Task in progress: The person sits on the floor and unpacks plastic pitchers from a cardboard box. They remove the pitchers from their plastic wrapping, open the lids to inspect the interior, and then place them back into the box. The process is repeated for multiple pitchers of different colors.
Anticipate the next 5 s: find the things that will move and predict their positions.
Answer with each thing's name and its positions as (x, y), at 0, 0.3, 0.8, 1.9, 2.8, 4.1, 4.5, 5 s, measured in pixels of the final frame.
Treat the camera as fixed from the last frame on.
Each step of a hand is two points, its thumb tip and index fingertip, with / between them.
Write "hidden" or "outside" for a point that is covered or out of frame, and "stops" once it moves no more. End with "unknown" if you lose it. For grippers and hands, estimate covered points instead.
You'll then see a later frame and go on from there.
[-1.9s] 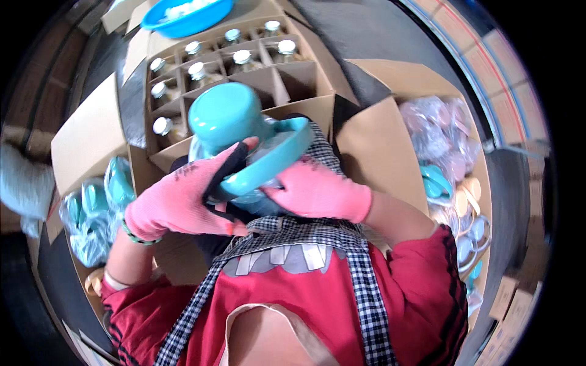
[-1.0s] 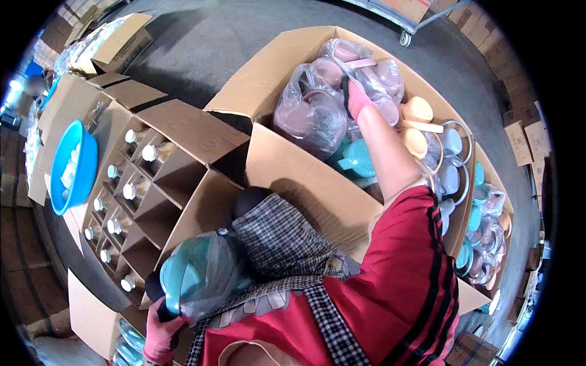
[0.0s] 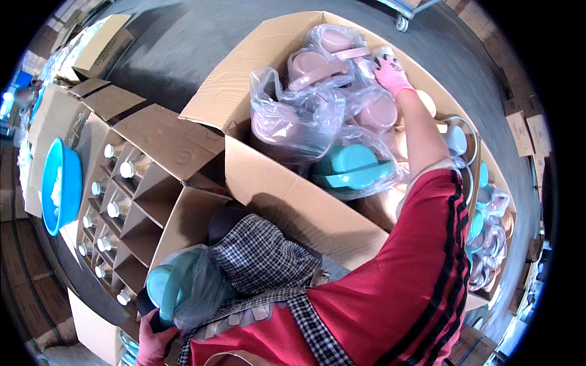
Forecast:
teal pitcher wrapped in plastic: (185, 285) (188, 284) (191, 284) (195, 284) (194, 285) (190, 301) (183, 295) (248, 239)
pink pitcher with handle: (375, 112) (375, 112) (375, 112) (375, 112) (375, 112) (369, 115) (372, 115) (451, 108)
clear plastic bag: (368, 112) (368, 112) (368, 112) (368, 112) (368, 112) (360, 115) (367, 117) (457, 115)
left hand: (177, 329)/(160, 307) (183, 329)/(163, 307) (184, 330)/(164, 307) (186, 327)/(168, 309) (186, 328)/(168, 310) (178, 336)/(164, 320) (154, 323)/(138, 306) unknown
right hand: (372, 70)/(377, 62) (365, 70)/(363, 57) (388, 75)/(397, 70) (336, 88)/(331, 84) (322, 70)/(323, 76) (364, 118)/(378, 105) (380, 102)/(390, 100) (526, 144)/(526, 136)

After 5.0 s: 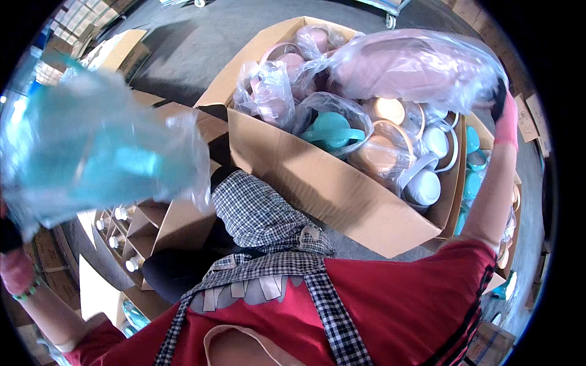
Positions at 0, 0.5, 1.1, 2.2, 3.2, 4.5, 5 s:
teal pitcher wrapped in plastic: (234, 158) (326, 47) (352, 60) (307, 63) (331, 85) hidden hidden
pink pitcher with handle: (412, 69) (464, 115) (462, 138) (461, 136) (462, 123) (128, 267) (156, 247)
clear plastic bag: (417, 71) (469, 117) (470, 147) (468, 142) (467, 130) (125, 281) (147, 299)
right hand: (494, 82)/(494, 78) (521, 190)/(527, 181) (515, 216)/(524, 203) (515, 213)/(523, 199) (515, 178)/(518, 173) (126, 301)/(94, 284) (157, 299)/(142, 283)

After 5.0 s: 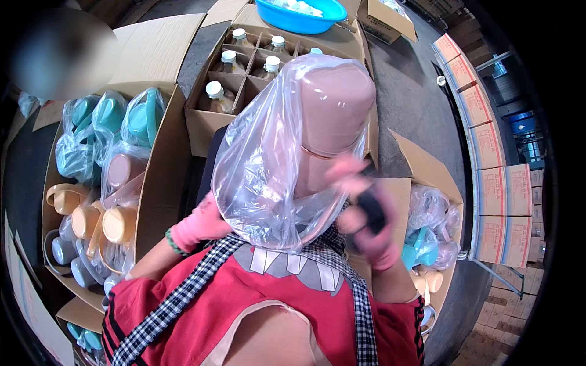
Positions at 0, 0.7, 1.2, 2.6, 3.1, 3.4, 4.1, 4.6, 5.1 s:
pink pitcher with handle: (307, 146) (303, 156) (313, 156) (310, 165) (312, 155) (352, 168) (336, 96) (280, 148) (286, 146)
clear plastic bag: (275, 165) (261, 191) (257, 185) (256, 194) (252, 180) (319, 151) (261, 116) (223, 133) (236, 147)
round pink screw-on base cap: hidden hidden hidden hidden hidden hidden outside (296, 87) (293, 99)
left hand: (248, 227)/(256, 196) (251, 203)/(254, 177) (233, 218)/(235, 196) (265, 137)/(260, 136) (245, 148)/(251, 142) (273, 196)/(271, 150) (267, 234)/(272, 220) (230, 163)/(212, 140) (248, 227)/(250, 218)
right hand: (346, 215)/(343, 182) (366, 135)/(366, 128) (364, 216)/(395, 164) (338, 153)/(343, 90) (290, 210)/(283, 200) (419, 160)/(420, 129) (381, 156)/(382, 137) (279, 228)/(282, 211) (276, 225)/(286, 206)

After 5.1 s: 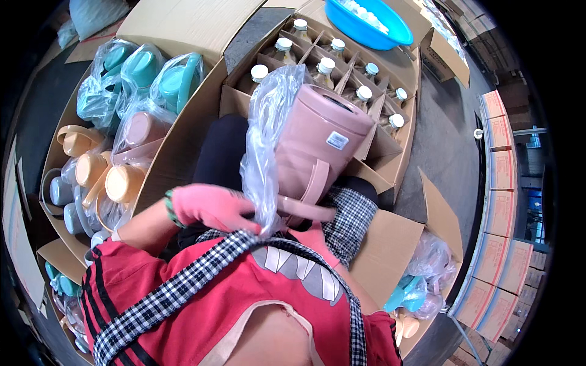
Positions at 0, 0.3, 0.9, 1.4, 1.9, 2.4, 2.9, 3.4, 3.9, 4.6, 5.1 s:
pink pitcher with handle: (313, 151) (312, 150) (315, 150) (318, 152) (316, 163) (316, 163) (315, 160) (308, 152) stops
clear plastic bag: (266, 142) (249, 156) (250, 191) stops
round pink screw-on base cap: (335, 106) (325, 101) (330, 106) (339, 111) (335, 111) (338, 111) (335, 109) (311, 56) (187, 39) (181, 78) (161, 86)
silvery glass vacuum liner: (258, 81) (258, 81) (258, 81) (258, 81) (258, 81) (258, 81) (258, 81) (258, 81) (258, 81) (259, 86) (301, 20)
left hand: (255, 230)/(259, 218) (269, 118)/(275, 101) (232, 136)/(240, 127) (340, 101)/(324, 89) (346, 154)/(344, 115) (351, 130)/(344, 101) (330, 112)/(326, 89) (301, 77)/(288, 56) (166, 57)/(172, 56) (153, 101)/(158, 93) (166, 87)/(187, 73)
right hand: (281, 228)/(296, 212) (277, 228)/(293, 211) (284, 236)/(291, 220) (378, 118)/(364, 115) (387, 119)/(368, 113) (384, 115)/(366, 110) (382, 113)/(363, 109) (314, 96)/(342, 46) (296, 36)/(311, 30) (262, 95)/(259, 76) outside

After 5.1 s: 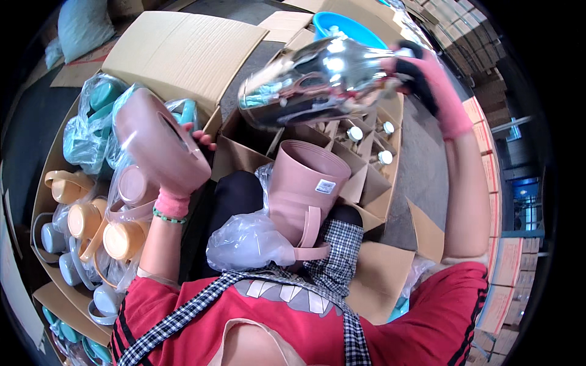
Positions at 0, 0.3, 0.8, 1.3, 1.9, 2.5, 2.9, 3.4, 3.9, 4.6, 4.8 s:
pink pitcher with handle: (302, 194) (302, 194) (302, 194) (316, 210) (327, 213) (331, 209) (329, 208) (329, 213) (325, 212) stops
round pink screw-on base cap: (161, 140) (229, 109) (272, 134) (257, 155) (350, 124) (333, 165) (331, 159) (336, 166) (329, 163) (325, 163) (329, 167)
silvery glass vacuum liner: (316, 82) (354, 64) (362, 140) (329, 170) (337, 181) hidden hidden hidden hidden hidden hidden
left hand: (167, 141)/(189, 127) (251, 87)/(280, 72) (301, 133)/(308, 124) (295, 144)/(307, 134) (316, 105)/(326, 74) (322, 180)/(315, 147) (301, 111)/(313, 125) (335, 150)/(319, 142) (313, 131)/(318, 138) (309, 130)/(311, 136) (319, 133)/(318, 136)
right hand: (389, 59)/(392, 53) (409, 148)/(411, 133) (384, 158)/(363, 144) (346, 190)/(344, 164) (415, 121)/(368, 116) (367, 153)/(347, 153) (381, 147)/(358, 146) (362, 154)/(344, 150) (367, 156)/(351, 152) (374, 163)/(355, 162) (370, 155)/(347, 155)

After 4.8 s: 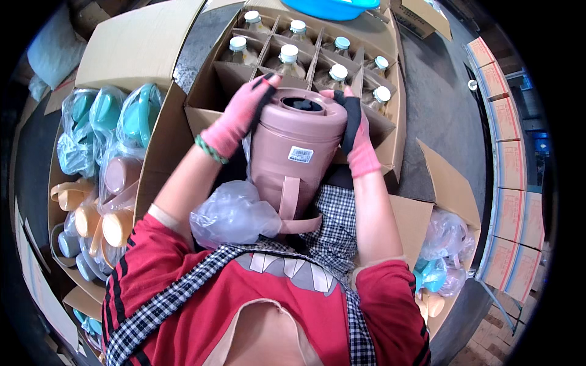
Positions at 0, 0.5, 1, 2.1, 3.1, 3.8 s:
pink pitcher with handle: (293, 165) (298, 163) (289, 160) (285, 175) (288, 190) (273, 189)
round pink screw-on base cap: (302, 112) (304, 109) (294, 109) (305, 129) (325, 154) (339, 151)
left hand: (275, 76)/(283, 81) (268, 73)/(274, 80) (266, 76)/(284, 86) (275, 99)/(287, 95) (298, 98)/(309, 111) (306, 98)/(310, 118)
right hand: (350, 89)/(325, 95) (345, 92)/(336, 91) (329, 108)/(325, 102) (354, 108)/(332, 108) (316, 147)/(334, 146) (368, 149)/(360, 145)

